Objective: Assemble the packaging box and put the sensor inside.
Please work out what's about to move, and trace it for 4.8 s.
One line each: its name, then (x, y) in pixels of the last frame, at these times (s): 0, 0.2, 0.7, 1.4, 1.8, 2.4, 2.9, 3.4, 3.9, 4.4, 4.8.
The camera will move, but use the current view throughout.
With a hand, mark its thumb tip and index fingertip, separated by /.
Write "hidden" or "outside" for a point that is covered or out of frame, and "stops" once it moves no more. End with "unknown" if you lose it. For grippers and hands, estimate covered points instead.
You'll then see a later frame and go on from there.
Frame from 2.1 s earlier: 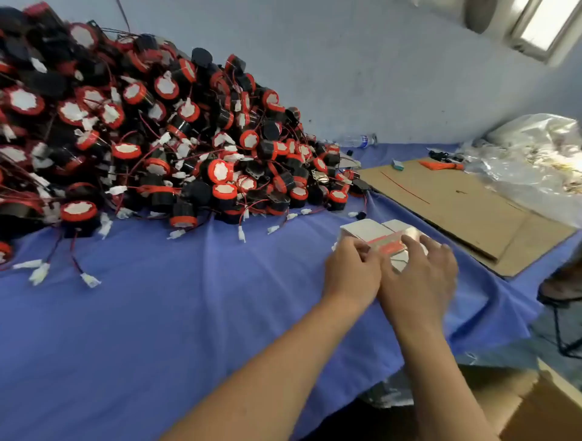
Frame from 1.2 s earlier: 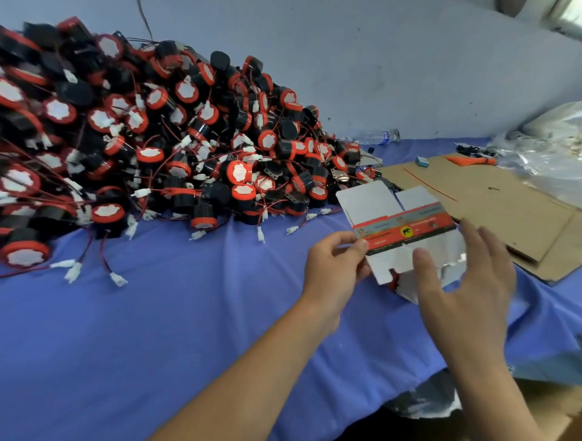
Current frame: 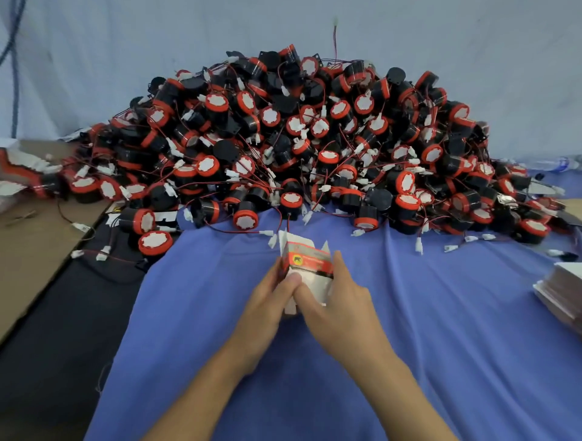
red and white cardboard box: (307, 268) (300, 262) (308, 267) (312, 284) (317, 282) (300, 279) (305, 257) (314, 252) (323, 259) (331, 259) (341, 263)
left hand: (300, 273)/(309, 256) (283, 263)/(298, 244) (303, 291)/(277, 248) (304, 292)/(284, 267) (285, 277)/(300, 254) (288, 286)/(281, 259) (296, 259)/(286, 235) (293, 240)/(293, 227) (316, 264)/(320, 227) (316, 275)/(319, 248) (311, 253)/(307, 240)
right hand: (295, 281)/(323, 246) (307, 267)/(321, 230) (330, 267)/(346, 222) (334, 287)/(320, 264) (338, 286)/(319, 260) (317, 253)/(304, 245) (322, 251)/(329, 228) (327, 258)/(335, 241) (327, 271)/(348, 241) (329, 280)/(370, 239) (324, 273)/(353, 237)

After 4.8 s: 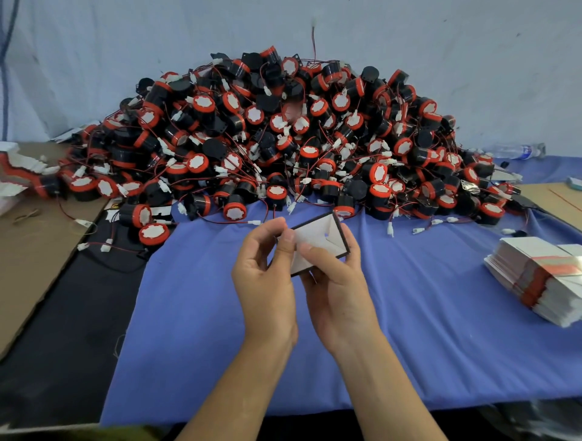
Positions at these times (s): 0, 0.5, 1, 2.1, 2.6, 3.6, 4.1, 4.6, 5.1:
red and white cardboard box: (316, 244) (326, 252) (316, 256) (295, 283) stops
round red and black wired sensor: (276, 195) (276, 195) (276, 195) (276, 195) (279, 190) (294, 217) (295, 265) (293, 279) (284, 284)
left hand: (288, 233)/(283, 223) (304, 258)/(307, 239) (289, 246)/(297, 228) (256, 213)/(259, 202) (279, 195)/(271, 184) (314, 224)/(293, 199) (302, 273)/(289, 256) (287, 292)/(295, 278) (291, 293)/(296, 288)
right hand: (297, 248)/(324, 221) (312, 260)/(347, 227) (308, 259)/(342, 207) (317, 211)/(310, 207) (284, 204)/(279, 190) (345, 188)/(353, 184) (318, 220)/(320, 218) (301, 255)/(298, 255) (285, 270)/(277, 274)

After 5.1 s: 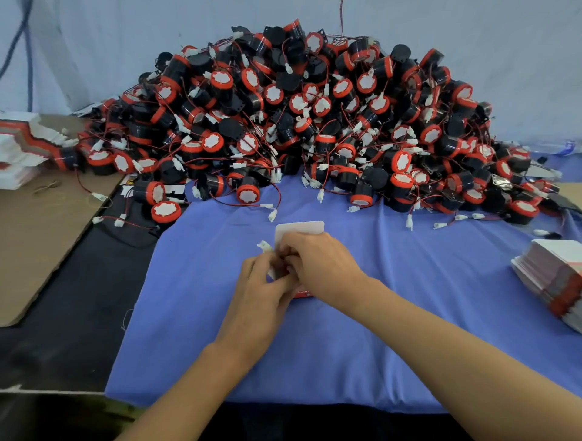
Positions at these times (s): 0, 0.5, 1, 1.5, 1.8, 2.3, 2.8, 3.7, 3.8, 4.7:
left hand: (299, 282)/(305, 276) (278, 275)/(274, 260) (274, 273)/(282, 245) (275, 277)/(286, 245) (278, 274)/(284, 249) (285, 268)/(283, 268) (276, 273)/(285, 273) (277, 257)/(288, 264) (281, 263)/(287, 268) (292, 280)/(292, 257)
right hand: (295, 257)/(287, 261) (311, 270)/(304, 266) (295, 263)/(295, 257) (297, 267)/(284, 251) (290, 273)/(283, 258) (299, 271)/(306, 274) (309, 277)/(305, 265) (310, 282)/(311, 267) (316, 277)/(311, 268) (319, 281)/(310, 261)

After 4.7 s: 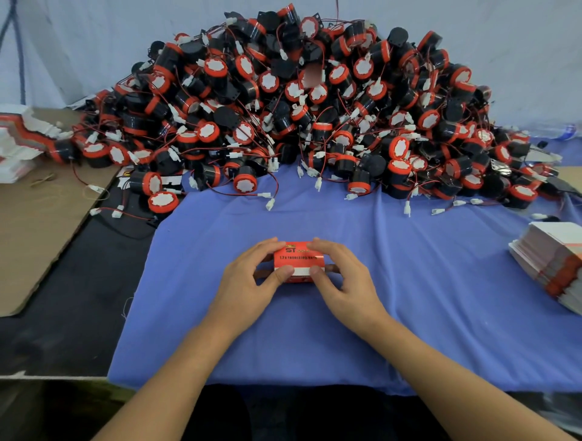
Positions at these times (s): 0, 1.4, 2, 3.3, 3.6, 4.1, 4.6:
red and white cardboard box: (298, 261) (293, 251) (445, 195) (460, 201) stops
red and white cardboard box: (564, 237) (564, 237) (564, 237) outside outside outside (357, 226)
left hand: (289, 266)/(289, 243) (283, 266)/(269, 247) (420, 206)/(426, 189) unknown
right hand: (316, 267)/(307, 247) (309, 269)/(316, 240) (431, 216)/(458, 194) outside outside outside (354, 249)/(368, 217)

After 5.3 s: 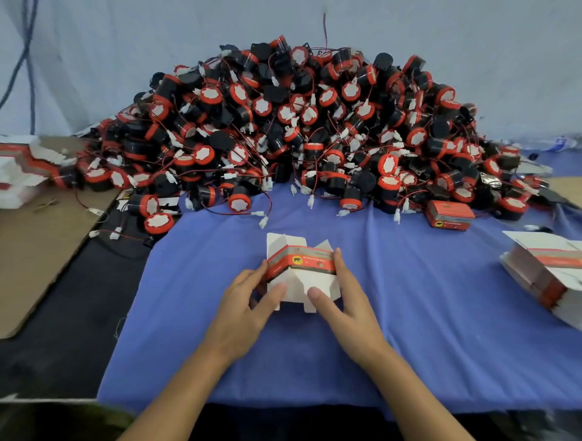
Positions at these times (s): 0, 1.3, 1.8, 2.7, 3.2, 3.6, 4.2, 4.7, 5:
red and white cardboard box: (302, 268) (288, 284) (299, 288) (302, 294) (300, 290) (308, 299) (299, 308) (301, 291) (296, 304)
left hand: (281, 283)/(281, 260) (280, 260)/(275, 250) (262, 257)/(294, 232) (272, 261)/(312, 265) (288, 281)/(307, 261) (295, 277)/(305, 248) (302, 371)/(317, 252) (283, 323)/(271, 270) (281, 332)/(269, 291)
right hand: (312, 290)/(335, 246) (303, 277)/(296, 245) (310, 291)/(299, 253) (316, 272)/(305, 273) (303, 284)/(300, 263) (321, 271)/(312, 268) (308, 296)/(301, 264) (306, 326)/(311, 283) (304, 334)/(308, 286)

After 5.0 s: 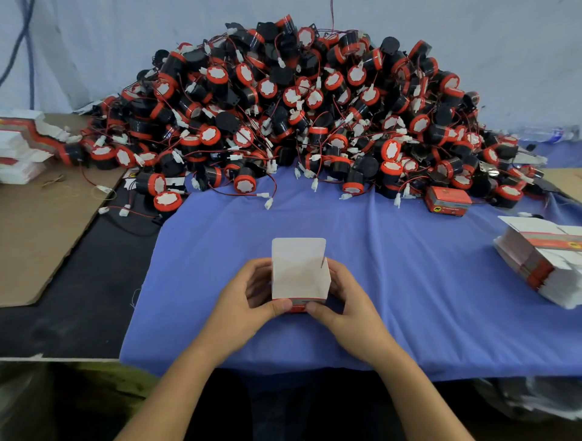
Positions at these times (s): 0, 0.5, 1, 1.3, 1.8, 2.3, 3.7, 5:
round red and black wired sensor: (353, 183) (353, 183) (353, 183) (349, 181) (318, 135) (298, 197) (299, 272) (292, 274)
left hand: (288, 303)/(278, 266) (261, 223)/(260, 208) (336, 191)/(337, 179) (348, 192)/(341, 178) (315, 130)/(315, 135) (309, 220)/(297, 181) (301, 268)/(301, 276) (283, 251)/(279, 253)
right hand: (309, 306)/(314, 262) (352, 216)/(348, 214) (356, 199)/(370, 176) (355, 202)/(358, 175) (337, 158)/(338, 141) (338, 197)/(323, 196) (291, 241)/(292, 244) (309, 278)/(295, 263)

